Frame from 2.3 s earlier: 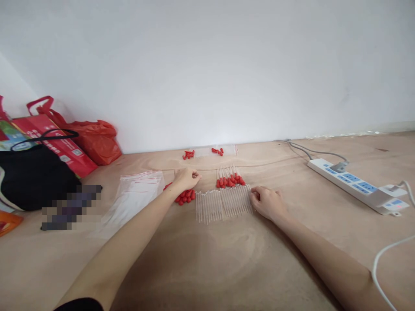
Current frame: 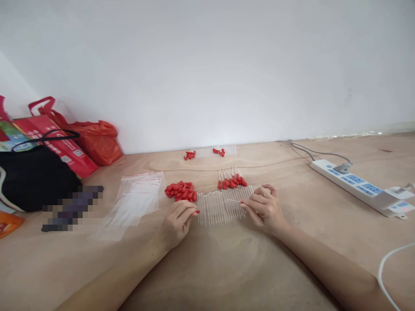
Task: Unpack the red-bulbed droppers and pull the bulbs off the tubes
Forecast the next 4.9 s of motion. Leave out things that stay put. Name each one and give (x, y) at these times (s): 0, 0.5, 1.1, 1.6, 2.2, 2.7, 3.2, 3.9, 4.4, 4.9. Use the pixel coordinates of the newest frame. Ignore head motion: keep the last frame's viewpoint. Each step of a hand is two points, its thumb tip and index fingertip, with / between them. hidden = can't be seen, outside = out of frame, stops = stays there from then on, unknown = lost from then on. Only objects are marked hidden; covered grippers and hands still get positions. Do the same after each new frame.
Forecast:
red dropper bulb: (197, 212) (173, 176) (171, 180) hidden hidden hidden hidden hidden hidden hidden
clear dropper tube: (235, 202) (248, 198) (250, 199) hidden hidden hidden hidden hidden hidden hidden
red dropper bulb: hidden hidden (225, 184) (225, 184) (224, 177) (212, 199) (214, 203) (217, 216) (185, 215) (175, 173)
clear dropper tube: hidden hidden (223, 174) (223, 174) (224, 170) (223, 186) (230, 197) (227, 216) (242, 200) (248, 189)
left hand: (195, 211)/(200, 211) (171, 176)/(169, 175) (171, 171)/(172, 179) (223, 186)/(218, 183) (223, 178)/(220, 182) (208, 205)/(208, 203) (208, 207)/(210, 205) (216, 218)/(218, 215) (185, 216)/(191, 216) (175, 176)/(171, 174)
right hand: (242, 206)/(238, 206) (250, 196)/(245, 194) (244, 202)/(240, 196) (256, 190)/(250, 189) (255, 192)/(254, 188) (255, 191)/(253, 188) (259, 184)/(253, 181) (230, 216)/(228, 214) (244, 204)/(241, 206) (251, 192)/(245, 190)

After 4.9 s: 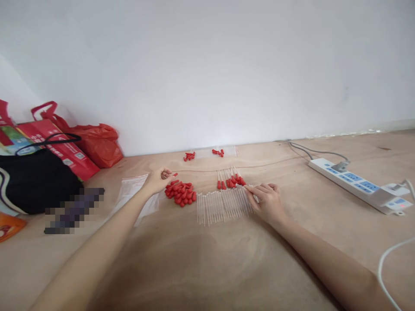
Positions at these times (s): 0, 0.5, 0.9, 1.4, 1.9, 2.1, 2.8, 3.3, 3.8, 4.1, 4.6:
clear dropper tube: (246, 188) (251, 198) hidden hidden hidden hidden hidden hidden hidden hidden hidden
red dropper bulb: (219, 185) (219, 185) (222, 184) (226, 183) (212, 210) (214, 212) (217, 218) (191, 214) (177, 178) (178, 182) hidden
clear dropper tube: (219, 175) (219, 175) (221, 183) (224, 193) (228, 206) (228, 211) (227, 218) (236, 202) (246, 195) (249, 198) hidden
left hand: (175, 177)/(171, 175) (189, 174)/(187, 176) (233, 190)/(224, 187) (229, 183)/(224, 186) (207, 211)/(207, 212) (209, 213)/(210, 213) (214, 219)/(215, 223) (191, 215)/(196, 215) (177, 179)/(176, 175) (179, 178)/(177, 178) (178, 174)/(177, 175)
right hand: (250, 192)/(244, 190) (246, 197)/(242, 195) (238, 203)/(240, 198) (250, 187)/(249, 190) (230, 215)/(226, 198) (227, 213)/(224, 207) (229, 217)/(228, 217) (240, 205)/(238, 205) (244, 195)/(239, 194) (241, 197)/(237, 194) (236, 201)/(235, 194)

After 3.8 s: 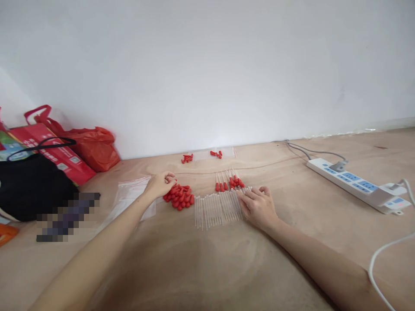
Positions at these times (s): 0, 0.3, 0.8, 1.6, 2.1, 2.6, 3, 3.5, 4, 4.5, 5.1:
red dropper bulb: (217, 187) (217, 187) (217, 187) (208, 184) (211, 220) (213, 225) (212, 227) (177, 178) hidden hidden hidden
clear dropper tube: (217, 177) (217, 177) (217, 177) (214, 173) (225, 217) (223, 223) (223, 225) (248, 188) (251, 201) hidden hidden
red dropper bulb: hidden hidden hidden hidden (222, 187) (222, 187) (222, 187) (222, 187) (222, 187) (223, 185) (199, 201)
clear dropper tube: hidden hidden hidden hidden hidden hidden (221, 177) (221, 177) (221, 177) (221, 175) (211, 189)
left hand: (175, 182)/(174, 178) (177, 181)/(175, 181) (176, 177)/(175, 177) (209, 189)/(206, 190) (208, 221)/(207, 221) (214, 224)/(216, 224) (209, 224)/(212, 228) (177, 182)/(176, 178) (203, 188)/(198, 189) (225, 188)/(219, 195) (197, 203)/(195, 205)
right hand: (243, 198)/(238, 196) (240, 199)/(236, 196) (234, 204)/(234, 197) (251, 188)/(248, 189) (227, 217)/(222, 210) (227, 222)/(225, 221) (232, 222)/(230, 222) (252, 192)/(246, 190) (249, 196)/(246, 195) (248, 194)/(246, 192) (257, 185)/(256, 184)

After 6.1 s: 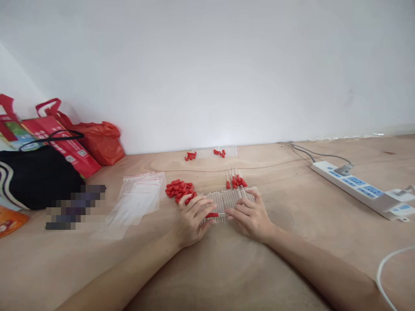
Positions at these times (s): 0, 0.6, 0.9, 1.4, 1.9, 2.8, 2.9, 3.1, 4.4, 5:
red dropper bulb: (212, 215) (214, 224) (211, 225) (173, 185) (177, 181) hidden hidden hidden hidden hidden
clear dropper tube: (225, 215) (224, 223) (223, 224) (238, 195) hidden hidden hidden hidden hidden hidden
red dropper bulb: (228, 185) (228, 185) (228, 185) (228, 185) (228, 185) (228, 183) (210, 179) (202, 187) (184, 206) (172, 180)
clear dropper tube: (227, 175) (227, 175) (227, 175) (227, 175) (227, 175) (227, 174) (217, 173) (215, 180) (230, 203) (242, 199)
left hand: (213, 217)/(215, 212) (209, 223)/(211, 227) (200, 221)/(204, 225) (173, 190)/(174, 182) (179, 179)/(174, 181) (229, 184)/(222, 188) (213, 179)/(209, 182) (201, 191)/(199, 191) (181, 209)/(187, 204) (172, 180)/(170, 179)
right hand: (230, 215)/(228, 213) (231, 222)/(231, 222) (237, 219)/(236, 221) (238, 198)/(233, 196) (224, 210)/(228, 199) (248, 189)/(246, 189) (247, 192)/(244, 190) (238, 200)/(236, 190) (236, 203)/(232, 200) (236, 201)/(233, 199)

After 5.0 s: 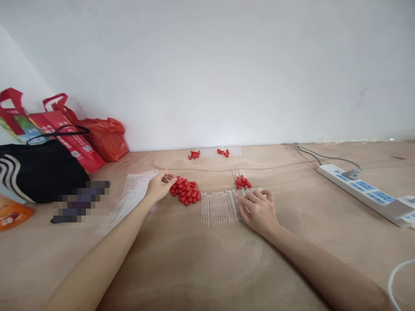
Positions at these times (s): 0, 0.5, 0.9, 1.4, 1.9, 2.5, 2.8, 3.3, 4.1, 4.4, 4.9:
red dropper bulb: hidden (239, 184) (239, 184) (238, 181) (221, 190) (216, 219) (215, 225) (193, 199) hidden hidden hidden
clear dropper tube: hidden (235, 175) (235, 175) (236, 171) (234, 183) (227, 221) (225, 226) (237, 200) (248, 203) hidden hidden
left hand: (176, 178)/(173, 176) (170, 173)/(171, 176) (168, 171)/(170, 172) (243, 183)/(235, 182) (220, 193)/(217, 191) (218, 223)/(219, 216) (215, 225)/(214, 226) (187, 205)/(194, 198) (213, 184)/(209, 185) (235, 182)/(229, 186) (241, 186)/(234, 186)
right hand: (240, 201)/(238, 199) (237, 203)/(239, 199) (243, 198)/(243, 197) (260, 187)/(257, 194) (248, 197)/(248, 184) (229, 220)/(222, 216) (230, 225)/(225, 224) (244, 205)/(239, 200) (239, 205)/(239, 199) (241, 203)/(241, 200) (254, 192)/(253, 197)

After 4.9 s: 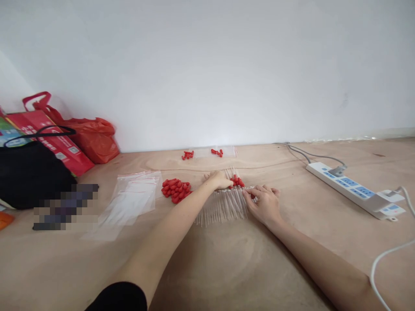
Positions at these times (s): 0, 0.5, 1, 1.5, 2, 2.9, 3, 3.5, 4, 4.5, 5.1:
red dropper bulb: (231, 183) (201, 194) (205, 217) (207, 225) (182, 209) hidden hidden hidden hidden hidden hidden
clear dropper tube: (228, 173) (213, 184) (218, 217) (217, 224) (234, 204) (241, 202) hidden hidden hidden hidden hidden
red dropper bulb: hidden hidden hidden hidden hidden hidden hidden (207, 189) (210, 177) (183, 179) hidden
left hand: (233, 186)/(227, 186) (199, 197)/(199, 197) (204, 218)/(206, 215) (207, 223)/(206, 225) (185, 210)/(187, 212) (196, 190)/(191, 190) (198, 193)/(192, 191) (207, 187)/(203, 185) (209, 181)/(211, 179) (190, 180)/(186, 180) (207, 175)/(202, 177)
right hand: (246, 191)/(245, 196) (237, 202)/(236, 187) (222, 217)/(219, 213) (223, 224)/(222, 223) (238, 206)/(236, 207) (230, 207)/(233, 198) (228, 209)/(232, 199) (232, 234)/(228, 197) (228, 224)/(226, 198) (228, 224)/(227, 199) (234, 208)/(233, 196)

